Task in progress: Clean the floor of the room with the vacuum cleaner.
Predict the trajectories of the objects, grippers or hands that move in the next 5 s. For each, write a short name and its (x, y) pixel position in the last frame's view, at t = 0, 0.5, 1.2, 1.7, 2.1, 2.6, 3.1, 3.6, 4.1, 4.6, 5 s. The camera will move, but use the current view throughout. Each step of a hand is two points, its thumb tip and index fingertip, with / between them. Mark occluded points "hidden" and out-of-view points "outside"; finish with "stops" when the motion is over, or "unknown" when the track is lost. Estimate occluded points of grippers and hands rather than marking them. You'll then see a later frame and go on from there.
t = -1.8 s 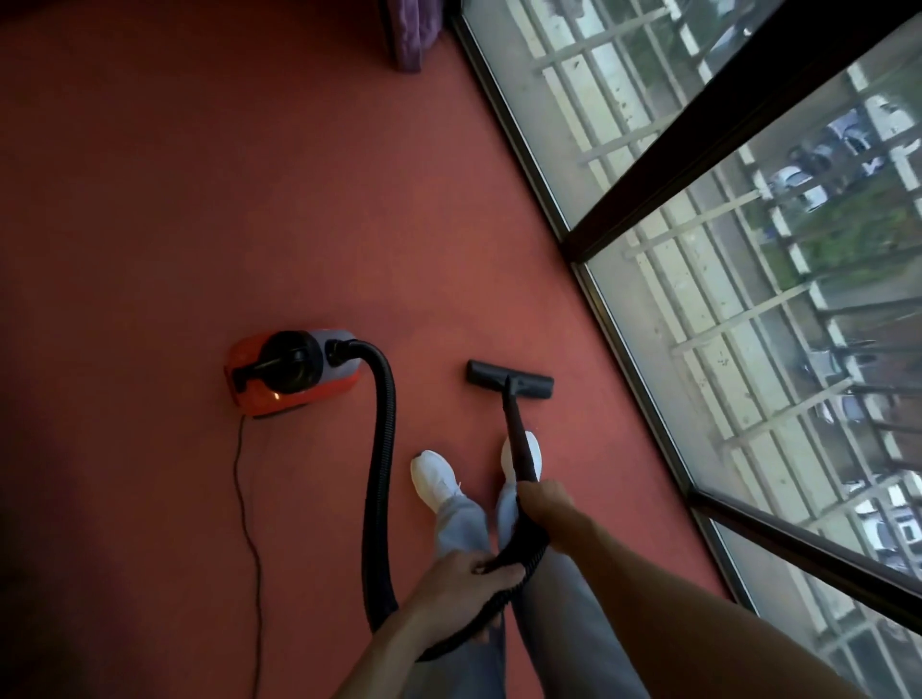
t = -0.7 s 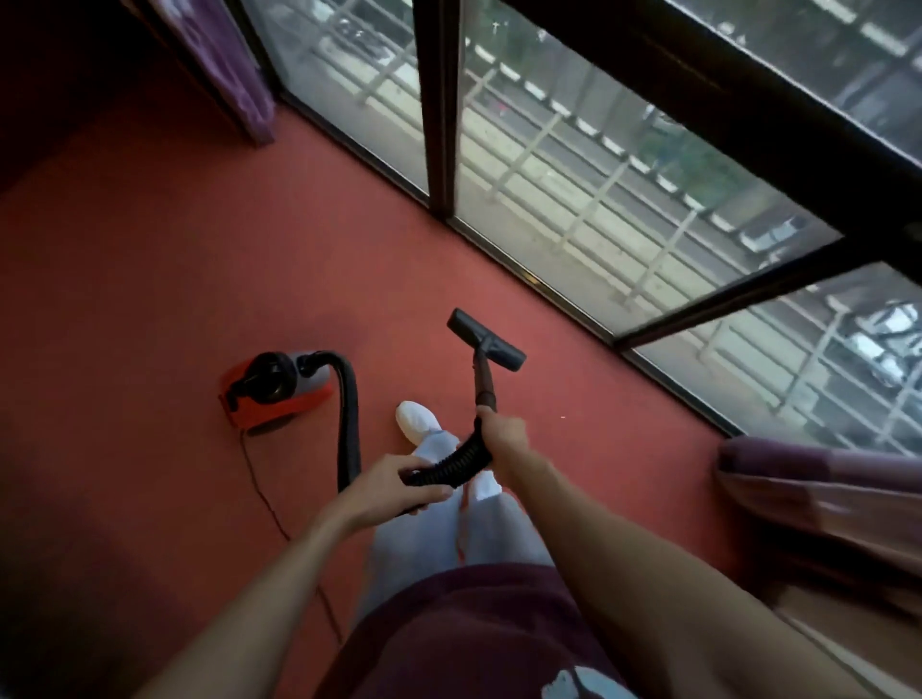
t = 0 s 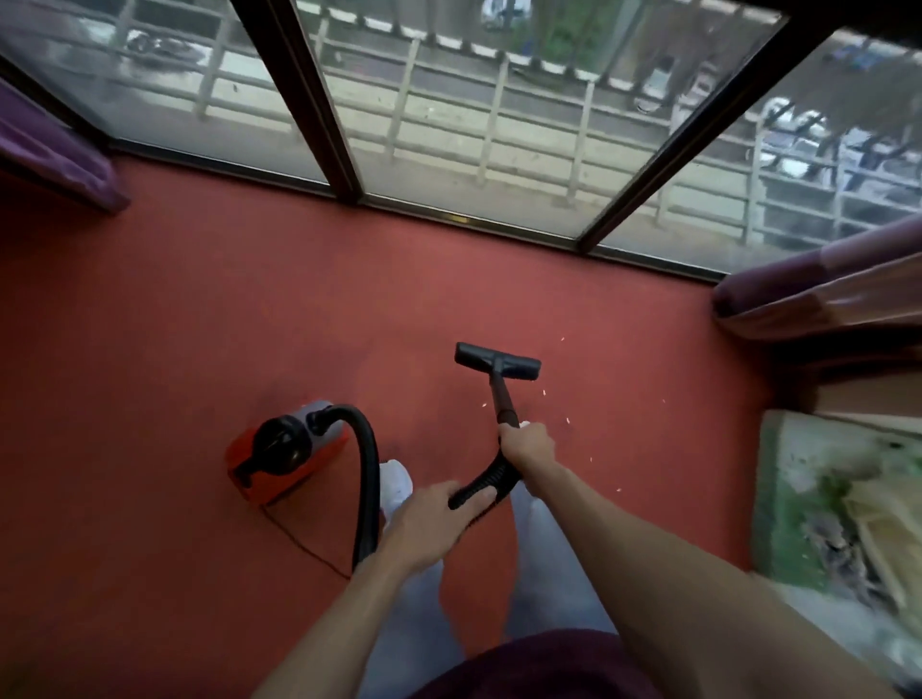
vacuum cleaner with black hose and wand: (506, 412) (433, 414) (449, 432) (448, 443) (442, 530) (474, 483) (473, 481) (487, 478) (515, 509) (525, 479) (543, 445)
left hand: (493, 488)/(464, 520) (419, 456)/(397, 484) (453, 486)/(433, 522) (441, 503)/(424, 528) (413, 587)/(383, 604) (456, 526)/(419, 542) (451, 526)/(412, 540) (469, 526)/(429, 544) (490, 553)/(458, 564) (513, 531)/(493, 559) (534, 494)/(510, 518)
right hand: (501, 431)/(505, 442) (440, 423)/(454, 431) (450, 454)/(456, 450) (447, 462)/(458, 449) (434, 542)/(441, 538) (461, 497)/(466, 497) (455, 496)/(460, 495) (481, 494)/(483, 497) (501, 516)/(498, 515) (512, 490)/(512, 492) (535, 453)/(537, 457)

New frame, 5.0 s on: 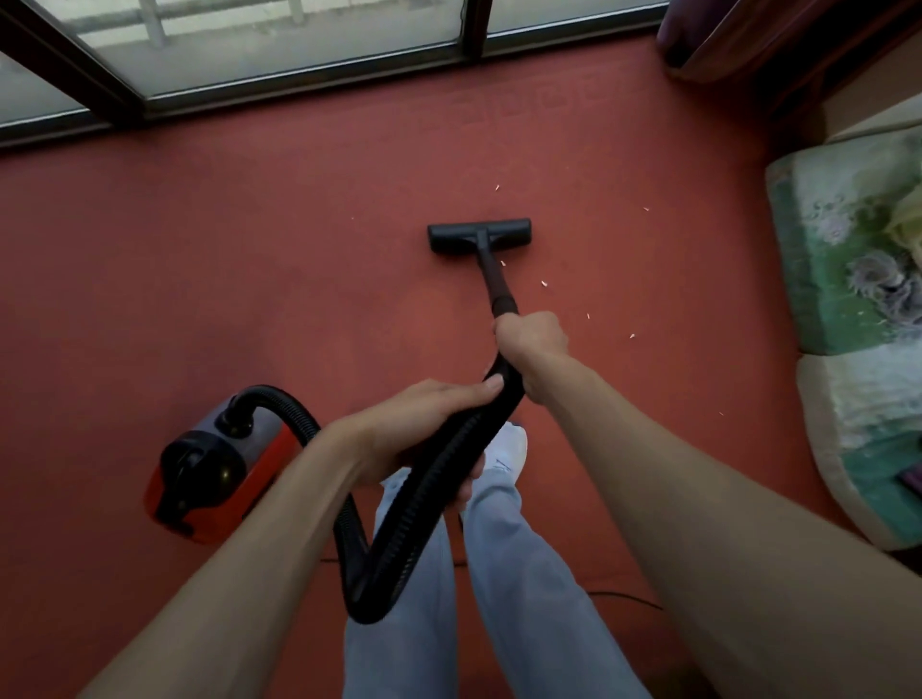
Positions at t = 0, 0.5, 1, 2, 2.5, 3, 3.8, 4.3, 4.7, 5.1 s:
vacuum cleaner with black hose and wand: (503, 304) (508, 271) (509, 232) (339, 288) (406, 389) (442, 361) (508, 349) (533, 314) (542, 354) (568, 343)
left hand: (511, 384)/(491, 439) (502, 342)/(498, 388) (509, 301)/(510, 331) (357, 358)/(382, 421) (415, 461)/(402, 525) (461, 455)/(441, 490) (506, 411)/(502, 439) (521, 417)/(523, 367) (516, 445)/(520, 415) (532, 401)/(554, 418)
right hand: (501, 325)/(508, 331) (492, 292)/(501, 304) (493, 254)/(498, 270) (357, 316)/(372, 306) (416, 409)/(428, 423) (450, 379)/(451, 394) (512, 365)/(511, 368) (531, 327)/(531, 329) (525, 368)/(522, 362) (565, 348)/(562, 351)

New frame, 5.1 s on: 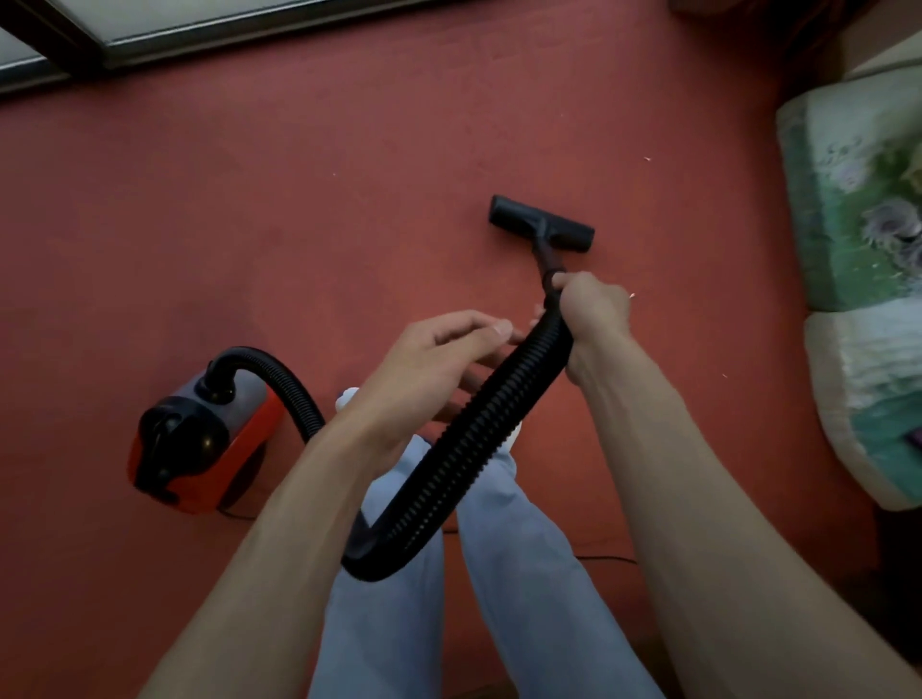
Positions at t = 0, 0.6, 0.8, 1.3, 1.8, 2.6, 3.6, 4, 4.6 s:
vacuum cleaner with black hose and wand: (552, 274) (611, 241) (601, 305) (584, 299) (606, 398) (705, 343) (731, 120) (651, 110) (720, 153)
left hand: (507, 329)/(532, 349) (566, 302)/(580, 306) (561, 385)/(558, 373) (529, 384)/(546, 351) (558, 495)/(579, 452) (647, 462)/(663, 417) (702, 209)/(687, 191) (609, 209)/(599, 196) (645, 231)/(636, 209)
right hand: (551, 287)/(550, 293) (599, 259)/(595, 266) (578, 321)/(568, 322) (566, 319)/(560, 315) (593, 415)/(584, 416) (674, 357)/(670, 357) (711, 150)/(707, 161) (631, 158)/(627, 153) (687, 198)/(687, 190)

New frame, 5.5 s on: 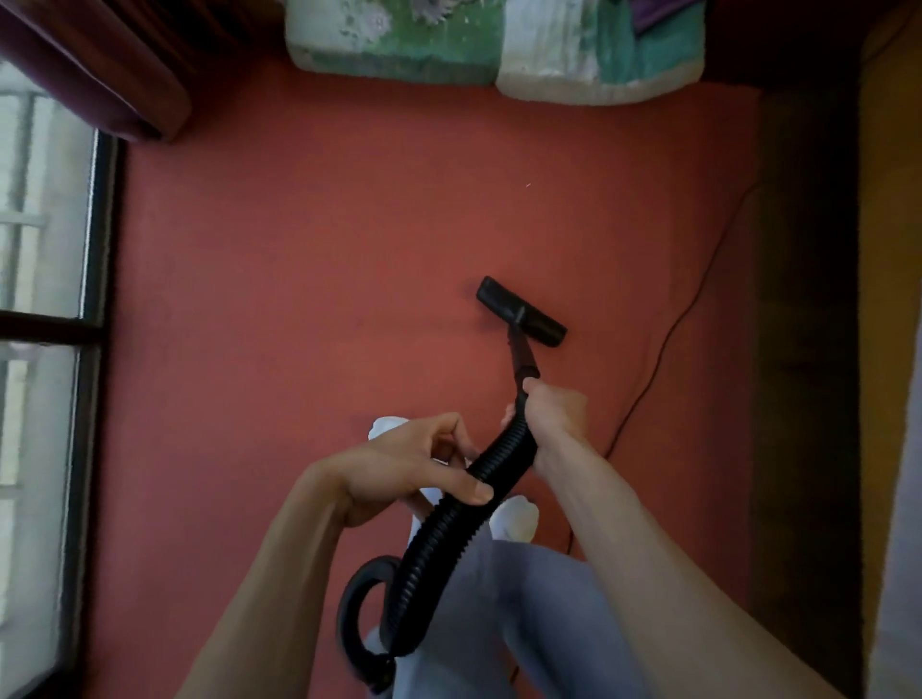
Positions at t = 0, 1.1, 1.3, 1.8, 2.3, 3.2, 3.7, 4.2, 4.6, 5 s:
vacuum cleaner with black hose and wand: (526, 372) (545, 443) (553, 407) (547, 285) (592, 168) (765, 233) (735, 240) (684, 226) (641, 173) (642, 153)
left hand: (489, 502)/(473, 465) (534, 548)/(500, 532) (539, 487)/(510, 493) (549, 367)/(518, 373) (592, 251)/(574, 258) (763, 293)/(739, 288) (739, 315)/(704, 309) (706, 307)/(674, 318) (665, 241)/(644, 262) (653, 221)/(643, 244)
right hand: (524, 390)/(514, 398) (539, 454)/(533, 449) (543, 426)/(540, 413) (544, 310)/(536, 313) (576, 194)/(575, 198) (738, 257)/(723, 267) (706, 265)/(693, 273) (666, 254)/(659, 260) (629, 200)/(622, 205) (628, 181)/(623, 181)

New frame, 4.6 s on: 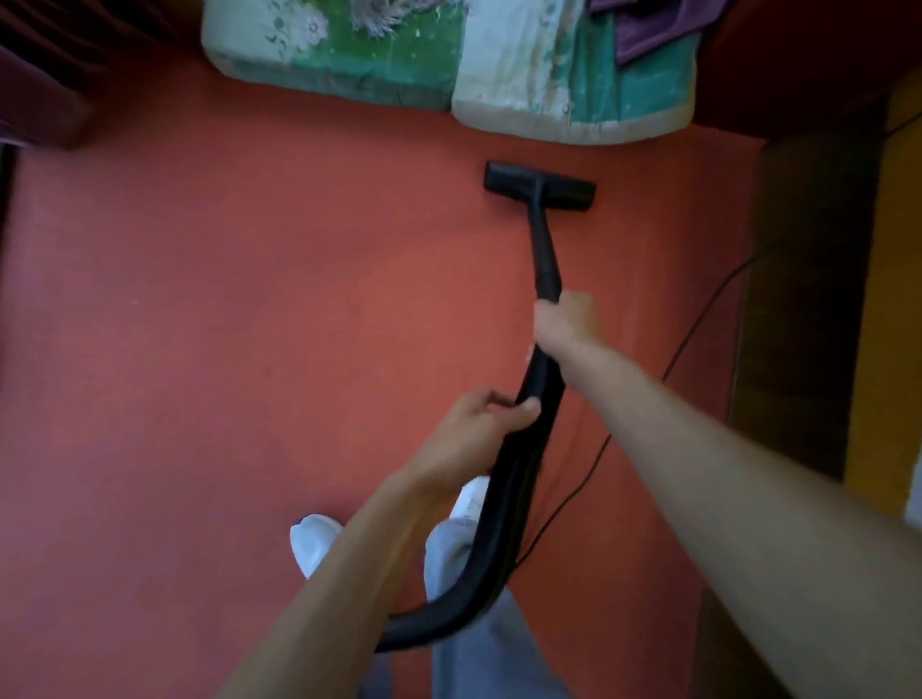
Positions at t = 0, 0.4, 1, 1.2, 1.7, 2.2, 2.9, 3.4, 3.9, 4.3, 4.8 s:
vacuum cleaner with black hose and wand: (547, 285) (554, 256) (397, 303) (355, 270) (134, 395) (160, 150) (4, 182) outside outside outside outside
left hand: (546, 406)/(526, 417) (544, 364)/(536, 384) (425, 409)/(429, 435) (373, 384)/(389, 399) outside/(61, 590) (141, 245)/(166, 231) outside outside outside outside outside
right hand: (542, 308)/(540, 306) (543, 281)/(546, 275) (410, 322)/(425, 317) (372, 283)/(392, 270) (212, 401)/(242, 396) (219, 186)/(228, 190) (71, 234)/(114, 234) (10, 255)/(63, 250) outside outside outside

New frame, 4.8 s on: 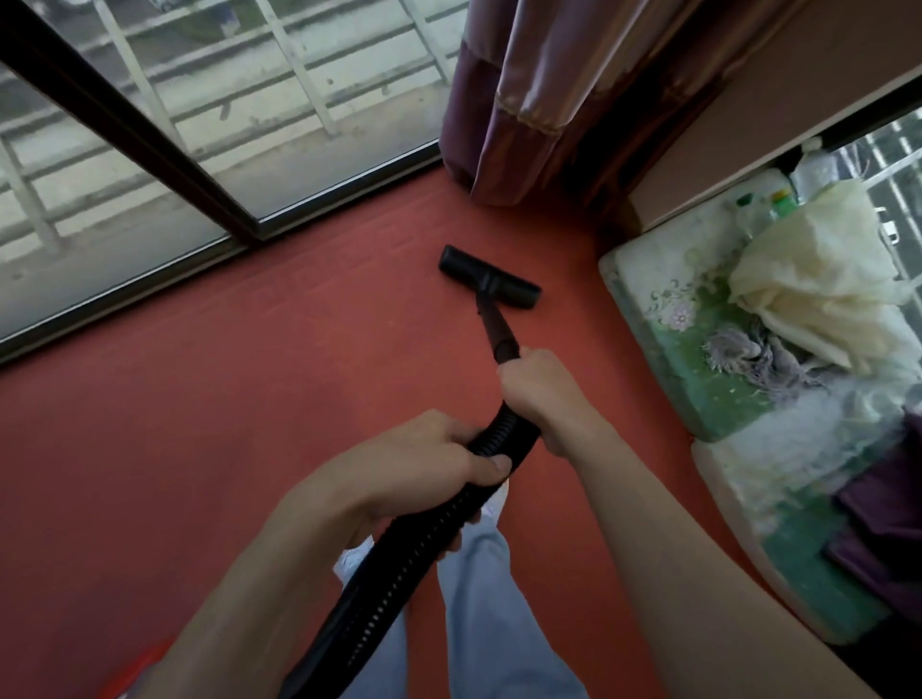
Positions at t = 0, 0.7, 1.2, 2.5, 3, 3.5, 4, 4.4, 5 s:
vacuum cleaner with black hose and wand: (506, 350) (510, 241) (492, 284) (369, 300) (515, 337) (492, 257) (438, 369) (298, 627) (184, 542)
left hand: (508, 461)/(507, 472) (481, 320)/(477, 340) (473, 343)/(470, 363) (414, 400)/(434, 415) (551, 460)/(572, 433) (508, 375)/(522, 373) (491, 509)/(503, 486) outside (276, 680)/(284, 625)
right hand: (506, 374)/(499, 371) (494, 263)/(505, 258) (500, 305)/(496, 296) (389, 319)/(398, 310) (526, 348)/(527, 354) (489, 284)/(500, 285) (456, 372)/(466, 362) (337, 585)/(350, 563) (237, 527)/(248, 494)

